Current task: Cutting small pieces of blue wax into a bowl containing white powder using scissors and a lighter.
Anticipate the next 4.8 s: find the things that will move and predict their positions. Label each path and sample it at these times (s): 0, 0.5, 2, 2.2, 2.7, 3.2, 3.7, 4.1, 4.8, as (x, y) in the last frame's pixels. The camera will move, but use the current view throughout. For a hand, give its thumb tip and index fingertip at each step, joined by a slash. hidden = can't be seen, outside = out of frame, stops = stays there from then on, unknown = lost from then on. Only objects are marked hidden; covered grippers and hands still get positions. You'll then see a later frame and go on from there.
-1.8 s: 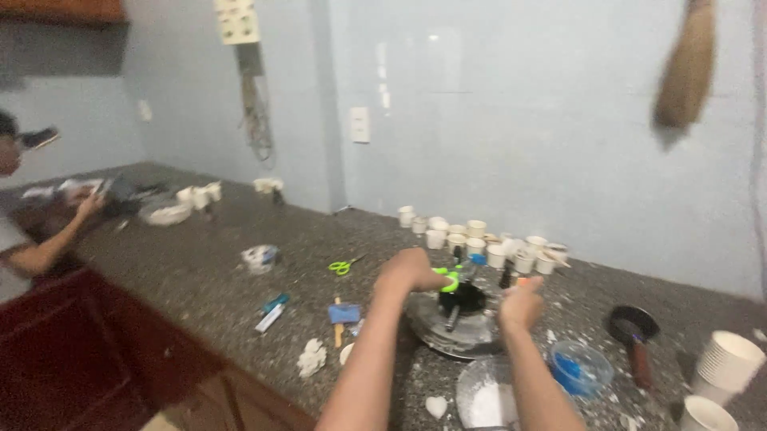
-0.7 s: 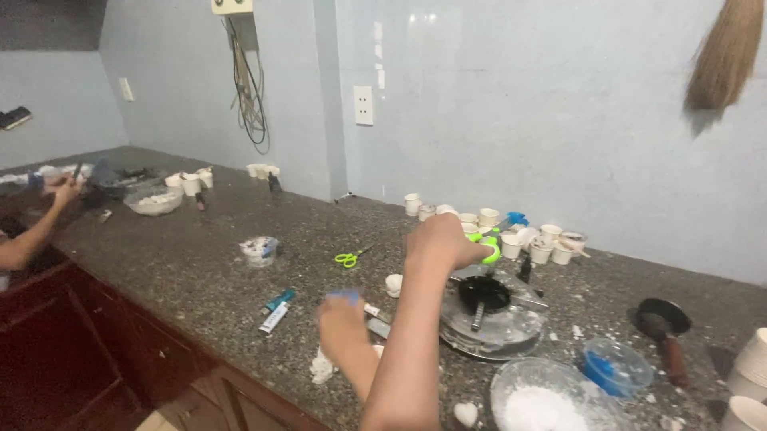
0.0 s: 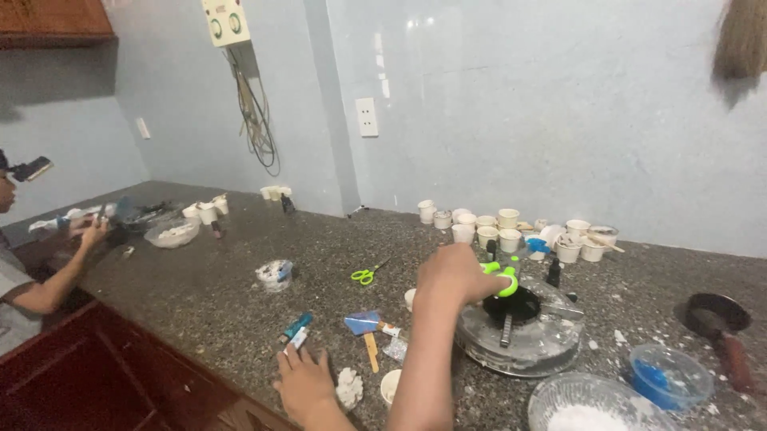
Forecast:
green-handled scissors: (506, 274) (515, 278) (488, 271) (498, 274) (512, 283) (520, 292) (524, 293) (524, 294) (484, 283)
small piece of blue wax: (538, 245) (548, 247) (520, 243) (534, 248) (549, 258) (559, 269) (563, 273) (564, 273) (517, 261)
white lighter with blue logo: (296, 341) hidden (571, 295) (575, 300) (556, 298) (562, 297) (564, 297) (567, 299) (604, 310)
left hand: (491, 276)/(460, 269) (508, 280)/(481, 275) (486, 282)/(461, 279) (500, 287)/(474, 282) (505, 295)/(482, 292) (515, 305)/(489, 295) (521, 308)/(493, 295) (520, 306)/(492, 291) (479, 295)/(456, 293)
right hand: (275, 381)/(279, 353) (436, 314)/(464, 284) (563, 291)/(546, 283) (577, 276)/(566, 301) (558, 274)/(561, 308) (563, 273)/(566, 308) (567, 273)/(568, 308) (566, 277)/(566, 308) (592, 285)/(598, 320)

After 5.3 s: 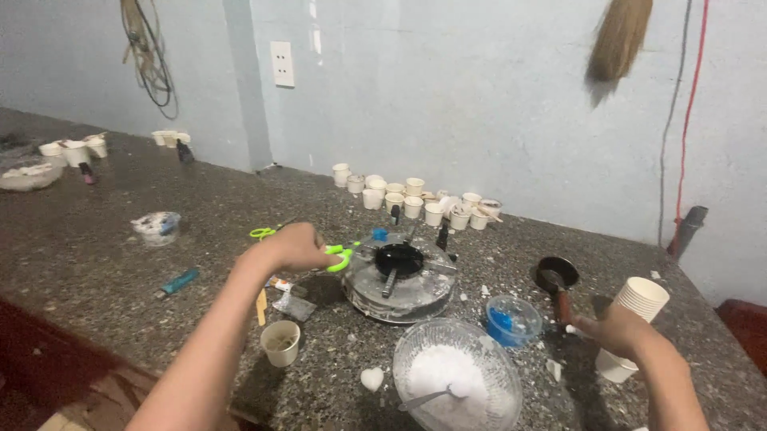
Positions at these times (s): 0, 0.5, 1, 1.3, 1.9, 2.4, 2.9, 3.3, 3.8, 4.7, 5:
green-handled scissors: (343, 255) (338, 263) (349, 285) (359, 288) (382, 321) (451, 314) (485, 325) (499, 330) (502, 338) (512, 351) (490, 337)
small piece of blue wax: (380, 235) (377, 240) (385, 262) (394, 265) (425, 298) (492, 299) (509, 323) hidden hidden hidden hidden
white lighter with blue logo: (573, 329) (595, 340) (571, 359) stops
left hand: (337, 263)/(305, 252) (335, 271)/(301, 265) (346, 296)/(318, 287) (353, 299)/(339, 294) (378, 336)/(365, 326) (444, 330)/(423, 317) (475, 324)/(457, 308) (499, 322)/(469, 309) (507, 340)/(469, 312) (506, 338)/(501, 321) (312, 236)/(316, 232)
right hand: (573, 319)/(591, 331) (600, 334)/(601, 344) (564, 285)/(567, 315) (526, 301)/(531, 275) (519, 308)/(515, 290) (551, 323)/(546, 311) (568, 314)/(556, 312) (547, 321)/(532, 321) (543, 316)/(530, 325) (518, 333)/(538, 356) (537, 313)/(536, 333)

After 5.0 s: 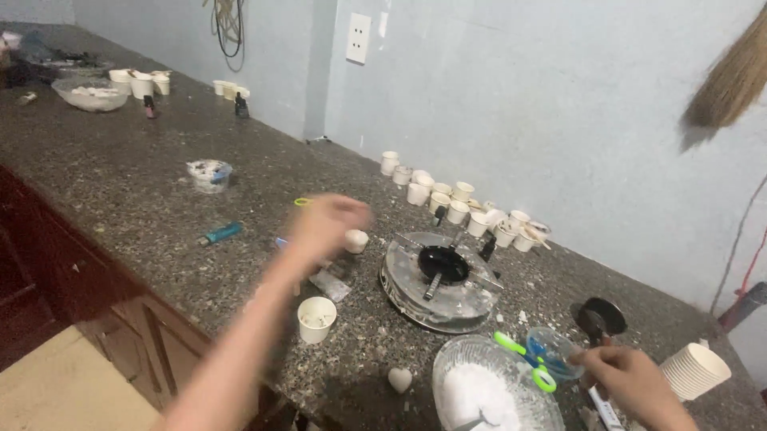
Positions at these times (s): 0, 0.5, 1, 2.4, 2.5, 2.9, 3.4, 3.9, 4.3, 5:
translucent teal lighter: (222, 233) (222, 232) (470, 273) (602, 325) (598, 332) (599, 331) (589, 333) (580, 338) (590, 338) (604, 342)
left hand: (369, 216)/(371, 213) (217, 244)/(207, 237) (449, 257)/(457, 243) (559, 406)/(570, 401) (545, 419)/(568, 410) (541, 422)/(564, 413) (546, 421)/(564, 419) (544, 406)/(559, 406) (563, 357)/(563, 354) (583, 357)/(577, 339)
right hand: (577, 351)/(570, 371) (583, 330)/(569, 342) (506, 307)/(510, 272) (621, 298)/(588, 335) (612, 305)/(594, 346) (616, 301)/(598, 352) (604, 314)/(548, 306) (601, 311)/(538, 309) (627, 313)/(546, 303) (622, 323)/(548, 306)

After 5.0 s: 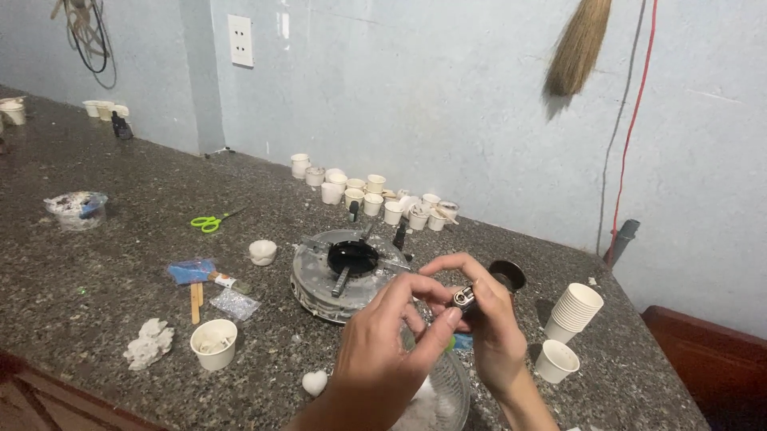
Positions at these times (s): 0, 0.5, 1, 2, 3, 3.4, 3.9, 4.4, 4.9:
translucent teal lighter: (466, 302) (442, 300) (441, 299) (427, 305) (438, 303) (437, 304) (439, 305) (433, 306) (412, 283)
left hand: (450, 319)/(450, 304) (429, 298)/(438, 284) (427, 294)/(430, 278) (427, 287)/(416, 291) (438, 310)/(429, 303) (438, 312)/(435, 306) (438, 316)/(436, 307) (434, 311)/(428, 302) (399, 284)/(406, 284)
right hand: (473, 281)/(424, 280) (447, 267)/(422, 299) (445, 264)/(417, 299) (434, 261)/(395, 303) (446, 288)/(411, 279) (449, 292)/(416, 275) (452, 293)/(419, 271) (448, 269)/(402, 274) (414, 288)/(394, 291)

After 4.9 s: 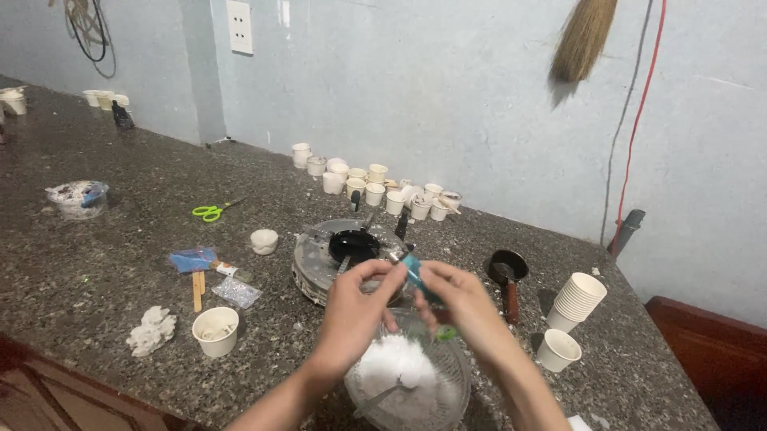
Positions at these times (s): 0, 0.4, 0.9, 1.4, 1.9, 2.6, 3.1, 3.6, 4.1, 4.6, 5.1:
translucent teal lighter: (415, 272) (442, 273) (433, 263) (415, 255) (440, 261) (398, 268) (350, 263) (353, 272) (348, 274) (203, 286) (77, 296)
left hand: (402, 273)/(409, 273) (388, 260)/(411, 267) (410, 272)/(406, 249) (404, 246)/(420, 230) (434, 291)/(438, 277) (384, 247)/(418, 257) (345, 241)/(355, 230) (337, 252)/(353, 285) (337, 254)/(349, 294) (175, 243)/(160, 280) (173, 262)/(192, 240)
right hand: (417, 277)/(397, 280) (453, 278)/(433, 259) (447, 264)/(425, 239) (433, 284)/(418, 277) (461, 254)/(451, 257) (407, 313)/(408, 302) (415, 299)/(404, 297) (417, 295)/(404, 292) (423, 292)/(408, 290) (454, 275)/(442, 263) (462, 264)/(445, 260)

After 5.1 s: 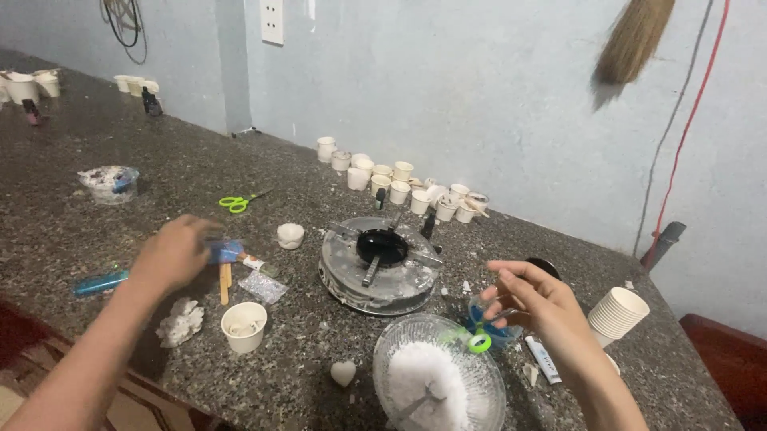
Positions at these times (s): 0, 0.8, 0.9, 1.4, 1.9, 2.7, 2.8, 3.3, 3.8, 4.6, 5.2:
green-handled scissors: (475, 339) (475, 339) (475, 339) (475, 339) (475, 339) (475, 339) (475, 339) (475, 339) (475, 339) (475, 339) (509, 290)
white lighter with orange top: (256, 263) (314, 240) (356, 253) (431, 263) (435, 276) (362, 266) (361, 268) (360, 269) (368, 271) (376, 283) (404, 276)
left hand: (200, 252)/(220, 231) (298, 247)/(301, 229) (347, 263)/(348, 249) (438, 271)/(454, 279) (440, 264)/(460, 276) (351, 248)/(368, 262) (351, 249)/(362, 265) (351, 242)/(359, 285) (363, 236)/(365, 293) (377, 258)/(369, 306) (435, 293)/(418, 314)
right hand: (503, 273)/(482, 267) (446, 291)/(433, 278) (427, 288)/(414, 266) (413, 306)/(401, 314) (417, 315)/(423, 282) (464, 290)/(461, 282) (472, 289)/(468, 278) (493, 290)/(490, 271) (572, 333)/(577, 336) (498, 311)/(522, 350) (521, 296)/(512, 313)

